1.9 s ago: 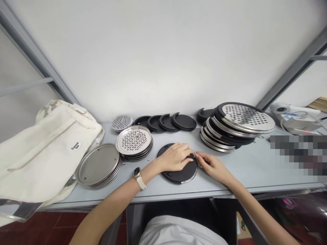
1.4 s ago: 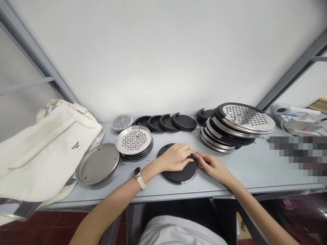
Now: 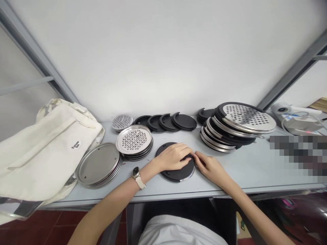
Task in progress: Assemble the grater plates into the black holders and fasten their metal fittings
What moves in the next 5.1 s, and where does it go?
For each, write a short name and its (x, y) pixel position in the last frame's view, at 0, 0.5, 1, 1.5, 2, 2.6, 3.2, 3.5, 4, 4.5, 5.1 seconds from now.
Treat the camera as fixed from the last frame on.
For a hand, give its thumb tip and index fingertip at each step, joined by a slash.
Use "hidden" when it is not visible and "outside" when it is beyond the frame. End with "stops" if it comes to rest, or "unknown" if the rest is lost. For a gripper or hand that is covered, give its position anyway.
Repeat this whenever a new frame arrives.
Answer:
left hand: (191, 159)/(193, 157) (191, 159)/(193, 156) (191, 159)/(192, 156) (192, 159)/(193, 155) (192, 159)/(193, 154) (192, 159)/(192, 154) (191, 159)/(194, 154) (191, 159)/(194, 153) (191, 159)/(198, 149) (191, 159)/(196, 156) (192, 159)/(195, 156)
right hand: (194, 157)/(195, 163) (194, 158)/(196, 165) (194, 157)/(195, 163) (194, 155)/(194, 163) (194, 156)/(195, 164) (194, 156)/(197, 164) (194, 159)/(199, 167) (194, 159)/(199, 167) (194, 158)/(199, 167) (195, 157)/(201, 166) (196, 155)/(202, 165)

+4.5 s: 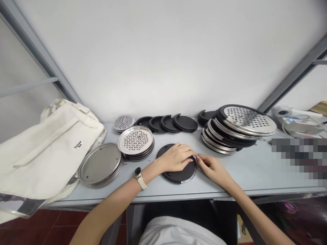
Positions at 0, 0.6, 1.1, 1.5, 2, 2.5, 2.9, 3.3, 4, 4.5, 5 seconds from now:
right hand: (196, 158)/(202, 167) (198, 157)/(203, 166) (197, 157)/(203, 166) (196, 158)/(199, 167) (197, 158)/(202, 166) (198, 157)/(203, 166) (198, 157)/(203, 166) (200, 156)/(205, 165) (196, 158)/(195, 162) (195, 158)/(198, 164) (198, 156)/(204, 164)

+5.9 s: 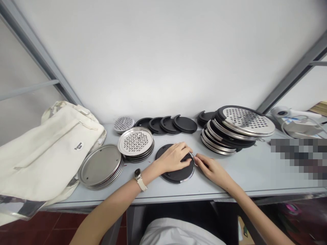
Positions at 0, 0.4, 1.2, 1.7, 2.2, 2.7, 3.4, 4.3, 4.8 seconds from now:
left hand: (191, 159)/(192, 155) (192, 159)/(195, 156) (192, 159)/(196, 157) (192, 159)/(197, 158) (193, 160)/(197, 158) (193, 160)/(197, 158) (193, 161)/(197, 158) (191, 160)/(199, 151) (191, 160)/(199, 153)

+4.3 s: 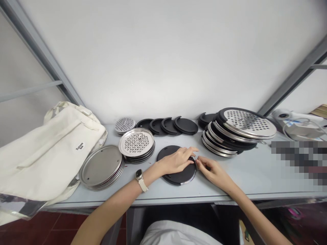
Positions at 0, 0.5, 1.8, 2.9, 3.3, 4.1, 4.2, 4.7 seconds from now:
right hand: (196, 162)/(203, 170) (195, 163)/(200, 171) (195, 162)/(197, 168) (197, 160)/(201, 168) (198, 160)/(202, 168) (198, 160)/(203, 169) (198, 160)/(203, 169) (201, 156)/(205, 165)

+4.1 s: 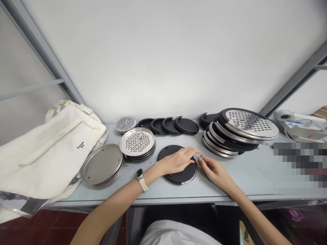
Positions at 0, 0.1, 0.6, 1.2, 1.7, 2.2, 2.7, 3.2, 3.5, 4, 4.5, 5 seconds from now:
left hand: (195, 162)/(202, 155) (194, 161)/(202, 155) (191, 158)/(200, 154) (192, 156)/(195, 157) (187, 152)/(192, 154) (188, 152)/(192, 153) (188, 152)/(192, 154) (189, 151)/(192, 152) (188, 152)/(191, 154) (188, 152)/(192, 155) (190, 154)/(194, 156) (189, 153)/(196, 156)
right hand: (199, 160)/(203, 169) (199, 160)/(203, 169) (202, 156)/(205, 165) (196, 161)/(195, 165) (196, 161)/(199, 168) (196, 162)/(198, 167) (195, 161)/(196, 162) (196, 161)/(197, 163) (197, 161)/(197, 163) (196, 160)/(199, 165) (191, 154)/(195, 159) (191, 154)/(194, 158)

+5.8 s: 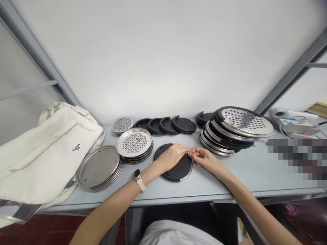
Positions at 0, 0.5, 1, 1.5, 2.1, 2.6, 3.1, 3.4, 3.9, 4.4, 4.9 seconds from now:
left hand: (187, 152)/(192, 154) (188, 159)/(184, 155) stops
right hand: (188, 153)/(191, 157) (190, 152)/(193, 157) (187, 150)/(191, 157) (187, 150)/(191, 157) (186, 150)/(191, 157) (186, 151)/(190, 156) (186, 151)/(190, 157) (186, 152)/(190, 158) (186, 152)/(190, 159) (189, 158)/(190, 156) (197, 149)/(196, 149)

